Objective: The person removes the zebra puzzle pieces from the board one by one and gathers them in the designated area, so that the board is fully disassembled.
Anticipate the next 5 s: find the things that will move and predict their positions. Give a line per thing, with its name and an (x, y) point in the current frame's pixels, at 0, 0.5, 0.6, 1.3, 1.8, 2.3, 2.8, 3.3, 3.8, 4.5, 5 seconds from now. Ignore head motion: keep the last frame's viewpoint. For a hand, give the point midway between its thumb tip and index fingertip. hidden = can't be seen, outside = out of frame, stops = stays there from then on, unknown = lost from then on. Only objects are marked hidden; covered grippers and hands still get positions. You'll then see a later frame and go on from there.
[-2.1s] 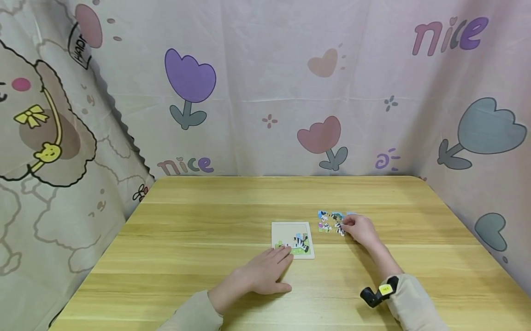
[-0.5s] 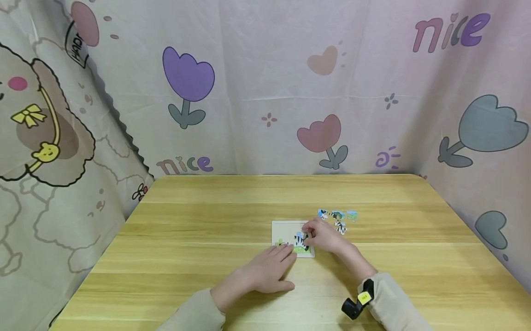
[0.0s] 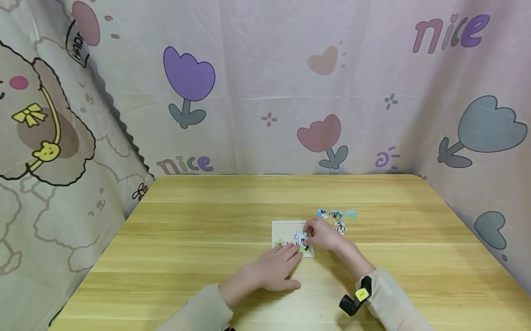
zebra rump puzzle piece: (300, 237) (301, 237) (301, 236) (320, 227) (353, 224) stops
right hand: (300, 241) (301, 239) (301, 238) (318, 227) (347, 224) (356, 227) (357, 227) (337, 222) (296, 232) (277, 248) (276, 250)

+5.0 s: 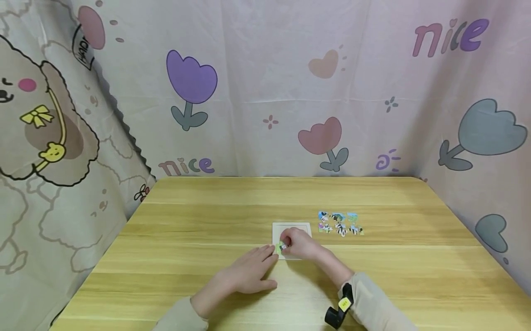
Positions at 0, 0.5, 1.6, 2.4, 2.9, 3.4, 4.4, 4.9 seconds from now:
grass corner puzzle piece with hoof: (281, 247) (281, 248) (290, 240) (329, 242) stops
right hand: (277, 251) (278, 251) (286, 236) (323, 240) (323, 242) (322, 238) (292, 250) (293, 252)

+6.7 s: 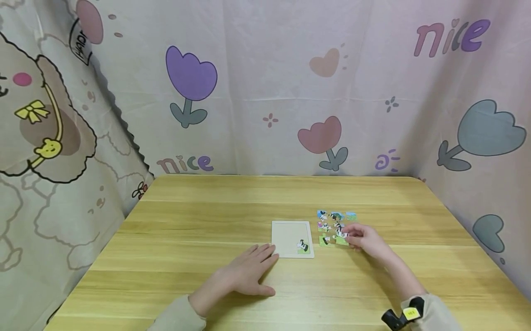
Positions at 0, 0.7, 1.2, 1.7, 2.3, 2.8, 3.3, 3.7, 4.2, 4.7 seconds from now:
grass corner puzzle piece with striped leg: (304, 247) (304, 247) (304, 247) (304, 247) (304, 247) (304, 247) (306, 248) (327, 246) (352, 241) hidden
right hand: (340, 238) (339, 242) (342, 242) (333, 232) (300, 245) (299, 251) (302, 246) (322, 244) (349, 238) unknown

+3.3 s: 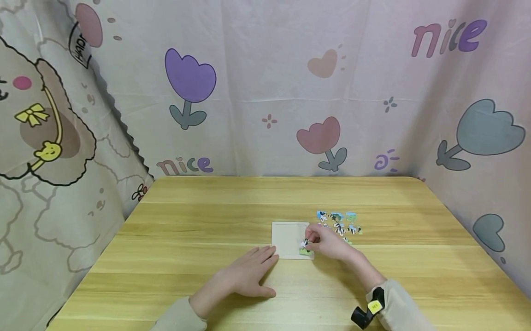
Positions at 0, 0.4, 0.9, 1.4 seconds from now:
grass corner puzzle piece with striped leg: (305, 248) (327, 246) (352, 241) hidden
right hand: (302, 247) (321, 244) (349, 239) unknown

